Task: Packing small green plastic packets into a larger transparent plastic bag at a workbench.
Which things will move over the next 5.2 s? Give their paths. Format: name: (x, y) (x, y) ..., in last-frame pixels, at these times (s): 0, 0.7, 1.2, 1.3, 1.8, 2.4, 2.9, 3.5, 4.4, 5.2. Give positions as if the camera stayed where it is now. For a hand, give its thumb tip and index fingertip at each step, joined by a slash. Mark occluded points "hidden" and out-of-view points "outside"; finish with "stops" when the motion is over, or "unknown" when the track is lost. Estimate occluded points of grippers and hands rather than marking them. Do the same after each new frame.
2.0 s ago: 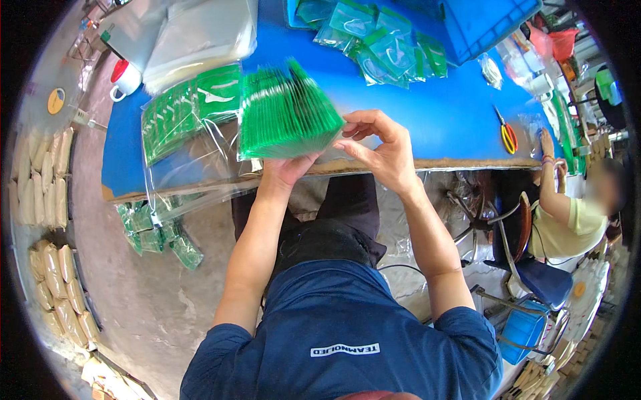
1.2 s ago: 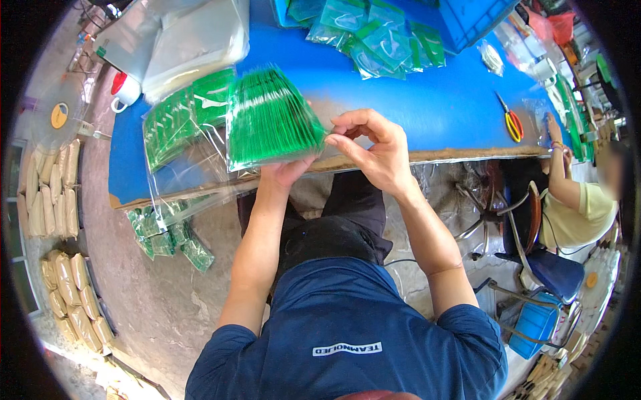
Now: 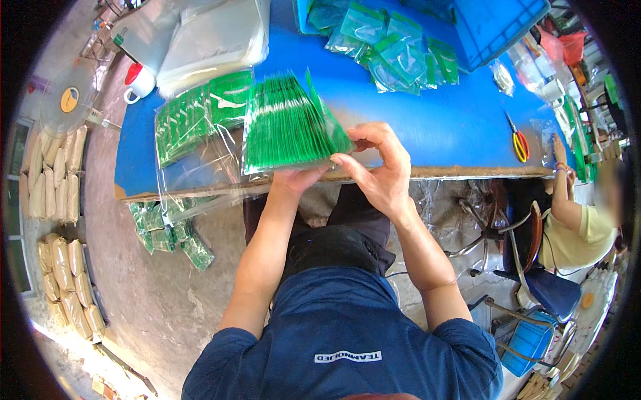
thick stack of green packets: (292, 125) (295, 122) (297, 122) (296, 122) (301, 120) (305, 120) (308, 118) (310, 117) stops
left hand: (280, 122)/(308, 108) (287, 116)/(314, 103) (292, 119)/(318, 110) (290, 120)/(318, 112) (293, 117)/(323, 108) (292, 118)/(320, 108) (296, 115)/(325, 107) (295, 120)/(318, 107) (294, 120)/(319, 105) (299, 122)/(323, 109)
right hand: (335, 159)/(350, 131) (348, 144)/(353, 122) (355, 146)/(336, 134) (355, 145)/(335, 137) (346, 150)/(351, 134) (352, 147)/(338, 137) (340, 148)/(346, 136) (335, 150)/(336, 137) (332, 153)/(329, 140) (325, 150)/(335, 139)

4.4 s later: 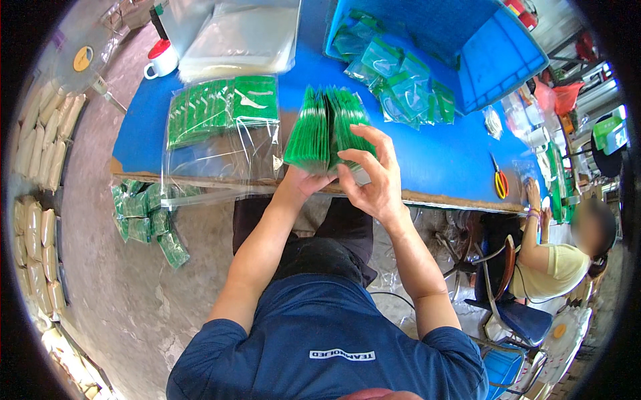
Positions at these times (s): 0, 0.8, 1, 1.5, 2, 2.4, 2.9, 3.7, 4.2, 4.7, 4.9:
thick stack of green packets: (329, 130) (331, 131) (331, 130) (331, 129) (332, 130) (333, 128) (335, 126) (326, 120) (337, 135) (342, 124) (331, 127)
left hand: (310, 131)/(335, 123) (314, 134)/(337, 126) (315, 135)/(338, 128) (314, 136)/(337, 126) (314, 135)/(340, 124) (317, 137)/(339, 125) (316, 136)/(341, 125) (301, 127)/(335, 114) (305, 132)/(329, 125) (345, 139)/(325, 102) (342, 152)/(323, 108)
right hand: (343, 166)/(345, 153) (336, 163)/(349, 154) (340, 159)/(349, 153) (342, 165)/(331, 151) (327, 167)/(337, 153) (340, 160)/(327, 148) (319, 168)/(334, 156) (333, 137)/(345, 135) (405, 91)/(400, 102) (337, 162)/(352, 108) (325, 161)/(349, 115)

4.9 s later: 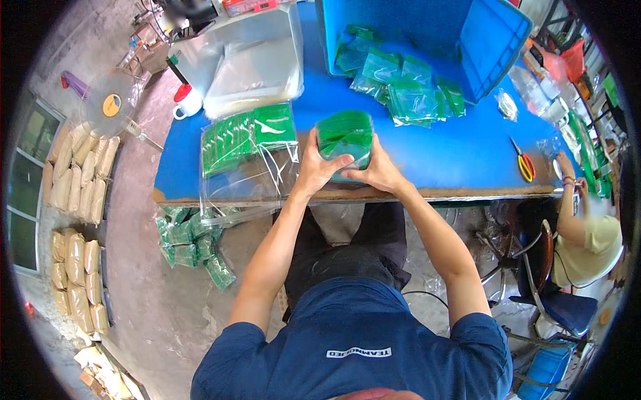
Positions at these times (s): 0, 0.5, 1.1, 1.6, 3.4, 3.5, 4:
thick stack of green packets: (345, 142) (351, 151) (350, 172) (363, 158) (361, 207) (361, 203) (349, 178)
large clear bag with green packets: (249, 160) (249, 160) (249, 160) (249, 160) (257, 154) (260, 153) (273, 161)
left hand: (355, 163)/(334, 126) (357, 181)/(340, 138) (357, 199)/(346, 159) (361, 184)/(344, 160) (242, 192)/(239, 191) (251, 188)/(247, 186) (301, 163)/(299, 161)
right hand: (345, 174)/(361, 129) (349, 179)/(364, 138) (354, 211)/(358, 160) (364, 173)/(362, 159) (370, 190)/(365, 184) (370, 187)/(366, 180) (351, 159)/(347, 159)

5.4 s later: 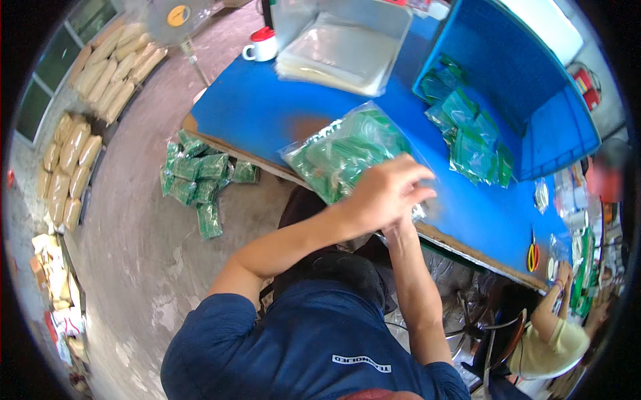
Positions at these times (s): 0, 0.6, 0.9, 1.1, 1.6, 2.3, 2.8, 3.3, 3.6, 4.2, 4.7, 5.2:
large clear bag with green packets: (356, 160) (367, 166) (372, 174) (374, 174) (378, 178) (374, 178) (377, 179) (379, 181) (380, 185) (376, 201) (373, 185) (340, 166)
loose pile of green packets: (467, 135) (467, 135) (467, 135) (467, 135) (467, 135) (467, 135) (467, 135) (467, 135) (467, 135) (467, 135) (467, 135) (453, 145)
left hand: (417, 180)/(416, 164) (324, 149)/(320, 128) (327, 161)/(317, 136) (332, 164)/(319, 141) (334, 160)/(324, 139) (344, 144)/(344, 126) (347, 153)/(343, 120) (344, 169)/(345, 126) (344, 173)/(352, 127) (364, 184)/(376, 143) (376, 196)/(392, 159) (335, 181)/(347, 148)
right hand: (411, 168)/(383, 154) (353, 147)/(336, 146) (373, 169)/(366, 186) (380, 175)/(372, 194) (406, 160)/(409, 171) (395, 151)/(392, 165) (389, 147)/(384, 167) (407, 160)/(402, 176) (407, 169)/(396, 188) (360, 226)/(345, 216) (452, 177)/(446, 167) (419, 132)/(440, 118)

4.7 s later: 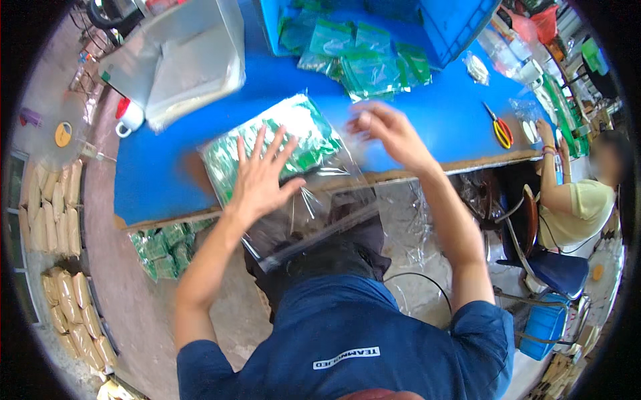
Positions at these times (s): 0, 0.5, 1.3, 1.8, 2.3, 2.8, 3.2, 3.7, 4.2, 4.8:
large clear bag with green packets: (288, 175) (254, 173) (210, 161) stops
small stack of green packets: hidden hidden (413, 69) (324, 170) (290, 190) (304, 189) (300, 190) (301, 196) (287, 204) (282, 208)
loose pile of green packets: (363, 60) (362, 79) (354, 101) (354, 101) (356, 110) (354, 108) (357, 107) (356, 110) (355, 118) (346, 117)
left hand: (302, 181)/(295, 136) (259, 189)/(251, 153) (225, 157)/(223, 127) (324, 194)/(330, 186) (292, 209)/(292, 202) (307, 203)/(307, 196) (305, 206)/(304, 195) (308, 212)/(306, 199) (287, 225)/(286, 209) (277, 225)/(275, 210)
right hand: (361, 119)/(353, 111) (319, 88)/(334, 61) (411, 80)/(412, 77) (339, 173)/(337, 165) (343, 180)/(347, 153) (357, 166)/(355, 142) (355, 159)/(353, 137) (345, 184)/(343, 166) (342, 194)/(348, 167) (352, 190)/(344, 177)

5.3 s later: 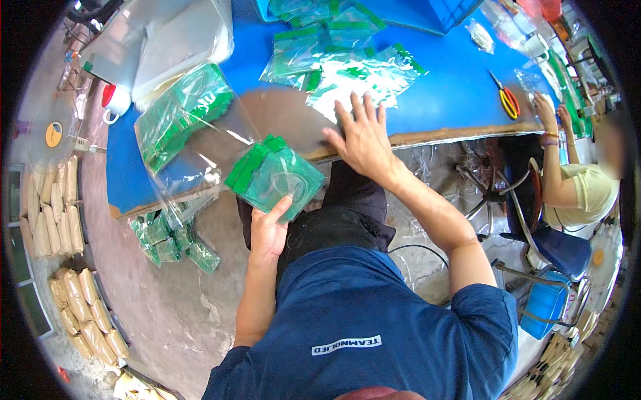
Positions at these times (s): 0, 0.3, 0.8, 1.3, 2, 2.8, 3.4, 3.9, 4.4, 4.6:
small stack of green packets: (275, 178) (295, 168) (286, 170) (305, 171) (302, 165) (294, 172) (290, 180) (279, 182) (264, 185) (281, 174)
loose pile of green packets: (344, 73) (348, 64) (331, 76) (318, 64) (318, 64) (309, 59) (332, 75) (332, 40) stops
left hand: (288, 197)/(280, 178) (296, 190)/(293, 171) (294, 191)/(289, 171) (313, 190)/(312, 173) (305, 186)/(305, 169) (302, 194)/(300, 174) (296, 206)/(295, 180) (288, 197)/(285, 178) (275, 211)/(271, 186) (288, 197)/(283, 175)
right hand: (331, 134)/(337, 113) (330, 112)/(339, 89) (337, 142)/(335, 128) (333, 149)/(324, 140) (355, 125)/(362, 116) (270, 86)/(274, 81) (362, 116)/(359, 94) (324, 130)/(316, 110) (324, 150)/(312, 146) (309, 114)/(302, 119)

